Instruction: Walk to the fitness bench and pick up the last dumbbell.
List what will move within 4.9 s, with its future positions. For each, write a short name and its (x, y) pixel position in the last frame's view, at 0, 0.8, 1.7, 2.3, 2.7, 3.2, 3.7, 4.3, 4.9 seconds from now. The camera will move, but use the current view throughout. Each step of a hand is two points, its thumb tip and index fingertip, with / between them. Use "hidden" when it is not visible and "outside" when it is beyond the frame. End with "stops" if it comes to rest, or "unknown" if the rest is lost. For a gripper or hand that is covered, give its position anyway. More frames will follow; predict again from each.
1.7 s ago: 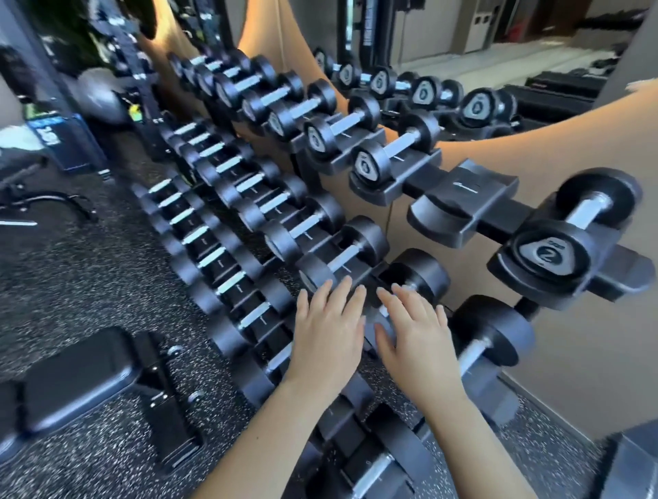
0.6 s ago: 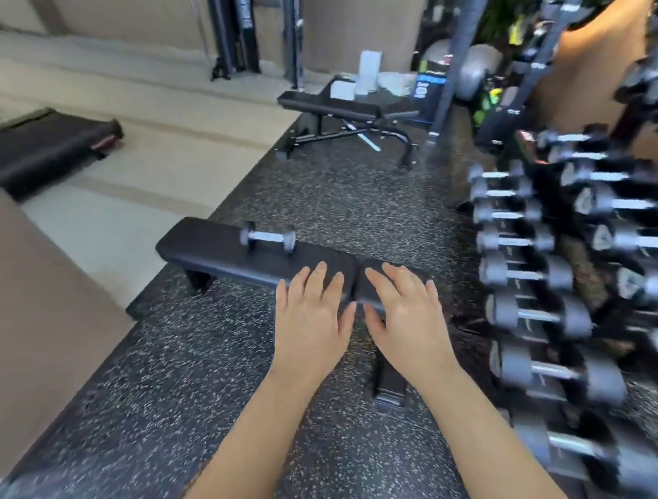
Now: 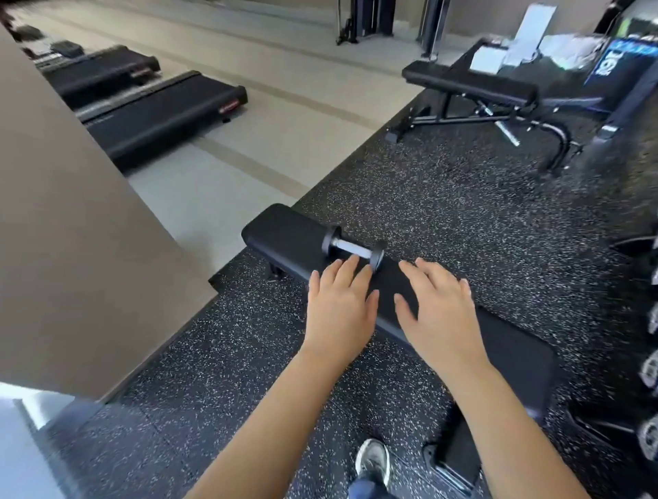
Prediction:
small black dumbbell with chrome handle: (353, 248) (353, 248) (353, 248) (355, 247) (354, 247) (353, 254) (351, 229) (350, 117) (381, 74)
left hand: (373, 291)/(363, 273) (318, 190)/(317, 191) (329, 229)/(326, 223) (335, 236)/(330, 226) (335, 238)/(331, 224) (334, 242)/(332, 227) (338, 204)/(342, 189) (354, 70)/(352, 45) outside
right hand: (399, 297)/(404, 264) (338, 198)/(337, 184) (343, 233)/(341, 228) (343, 247)/(337, 243) (349, 247)/(337, 239) (345, 254)/(334, 247) (342, 224)/(332, 211) (344, 112)/(339, 85) (367, 67)/(378, 27)

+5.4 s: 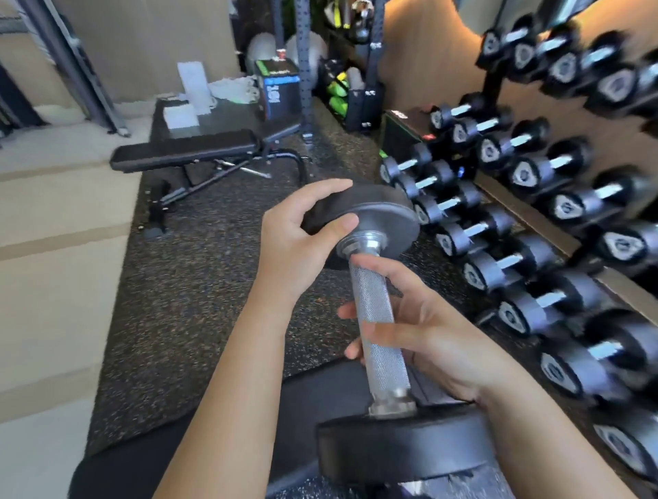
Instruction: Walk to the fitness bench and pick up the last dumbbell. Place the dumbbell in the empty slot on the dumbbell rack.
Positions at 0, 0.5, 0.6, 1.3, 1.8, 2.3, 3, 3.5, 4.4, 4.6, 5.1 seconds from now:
small black dumbbell with chrome handle: (376, 322) outside outside outside outside outside outside outside outside outside outside
left hand: (357, 216)/(354, 177) outside outside outside outside outside outside outside outside outside outside
right hand: (364, 339)/(346, 261) outside outside outside outside outside outside outside outside outside outside

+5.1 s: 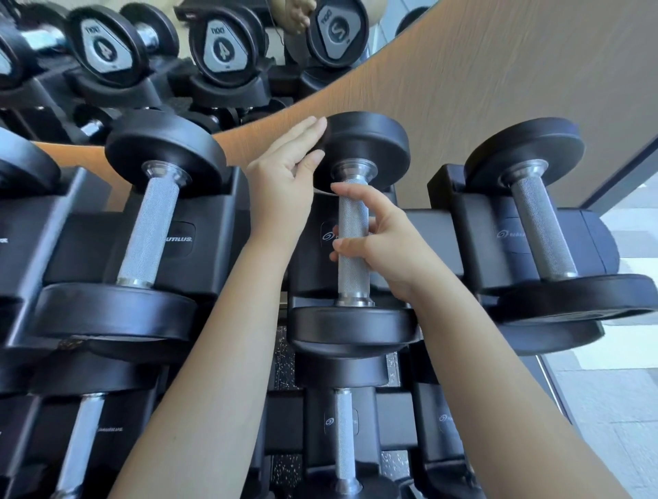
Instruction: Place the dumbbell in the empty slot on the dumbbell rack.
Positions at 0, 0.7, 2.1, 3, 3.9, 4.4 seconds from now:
left hand: (316, 155)/(316, 121) (338, 237)/(332, 195) (362, 307)/(368, 268) (329, 315)/(329, 273) (336, 306)/(336, 267) (339, 315)/(336, 268)
right hand: (332, 244)/(326, 184) (348, 253)/(337, 202) (395, 323)/(398, 296) (364, 313)/(365, 270) (381, 320)/(386, 287) (389, 322)/(392, 284)

